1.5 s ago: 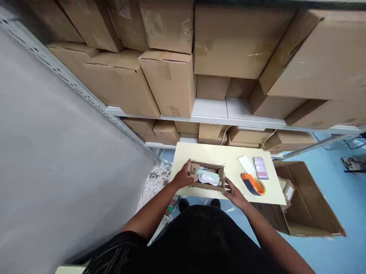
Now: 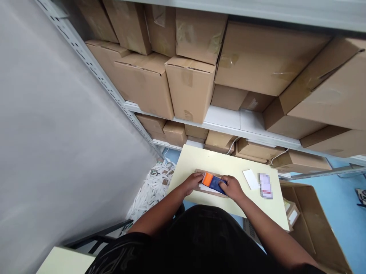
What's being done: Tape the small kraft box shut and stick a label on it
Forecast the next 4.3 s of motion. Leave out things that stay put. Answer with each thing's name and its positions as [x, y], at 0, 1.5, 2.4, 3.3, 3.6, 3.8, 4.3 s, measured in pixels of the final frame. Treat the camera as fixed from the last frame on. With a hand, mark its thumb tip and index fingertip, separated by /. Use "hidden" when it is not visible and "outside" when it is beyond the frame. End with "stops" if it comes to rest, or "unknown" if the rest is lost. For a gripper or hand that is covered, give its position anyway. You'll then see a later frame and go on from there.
small kraft box: [210, 185] [213, 183] [217, 182] [219, 183] [217, 182] stops
orange and blue tape dispenser: [214, 182] [219, 181] [224, 181] [241, 191] [242, 200] [242, 196] [244, 189]
left hand: [207, 176]/[209, 178] [186, 174]/[187, 176] [203, 172]/[204, 166] [204, 171]/[205, 166] [204, 171]/[205, 165] [203, 171]/[202, 163] [198, 193]/[198, 177]
right hand: [220, 181]/[223, 186] [220, 177]/[225, 182] [222, 178]/[227, 182] [238, 187]/[245, 193] [239, 190]/[243, 200] [247, 194]/[245, 202] [231, 200]/[233, 186]

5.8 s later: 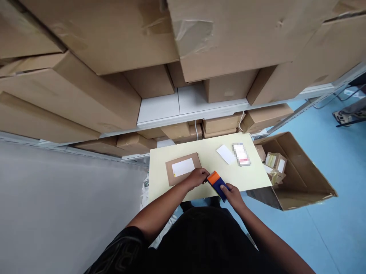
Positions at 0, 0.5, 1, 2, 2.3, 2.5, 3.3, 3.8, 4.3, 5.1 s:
orange and blue tape dispenser: [218, 185] [210, 188] [204, 190] [205, 199] [213, 174] [210, 171] [206, 165] [212, 176] [212, 183] [213, 197]
left hand: [210, 173]/[209, 176] [203, 161]/[203, 159] [189, 155]/[185, 151] [191, 187]/[180, 170] [189, 196]/[192, 178] [186, 185]/[185, 164] [194, 188]/[190, 167] [196, 186]/[190, 167] unknown

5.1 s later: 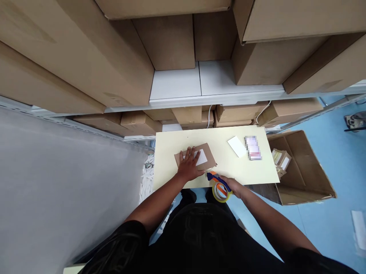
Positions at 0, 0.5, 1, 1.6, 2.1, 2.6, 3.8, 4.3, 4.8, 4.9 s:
small kraft box: [196, 159] [195, 160] [195, 161] [194, 166] [194, 166] [194, 166] [198, 151] stops
orange and blue tape dispenser: [220, 187] [216, 190] [210, 157] [200, 96] [173, 86] [176, 80] stops
right hand: [219, 175]/[218, 181] [212, 178]/[215, 186] unknown

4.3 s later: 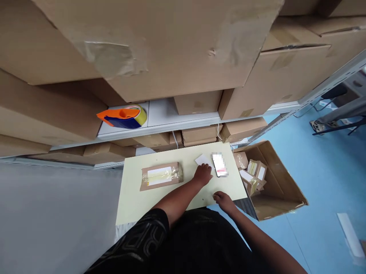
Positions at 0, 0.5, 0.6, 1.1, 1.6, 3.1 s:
left hand: [212, 177]/[209, 172] [208, 176]/[207, 171] [208, 175]/[207, 172] [206, 176]/[206, 172] [202, 172]/[204, 172] [202, 164]/[203, 164]
right hand: [214, 195]/[213, 198] [216, 194]/[215, 197] [216, 194]/[215, 197] [214, 194]/[213, 197] [215, 195]/[213, 197] [214, 187]/[213, 190]

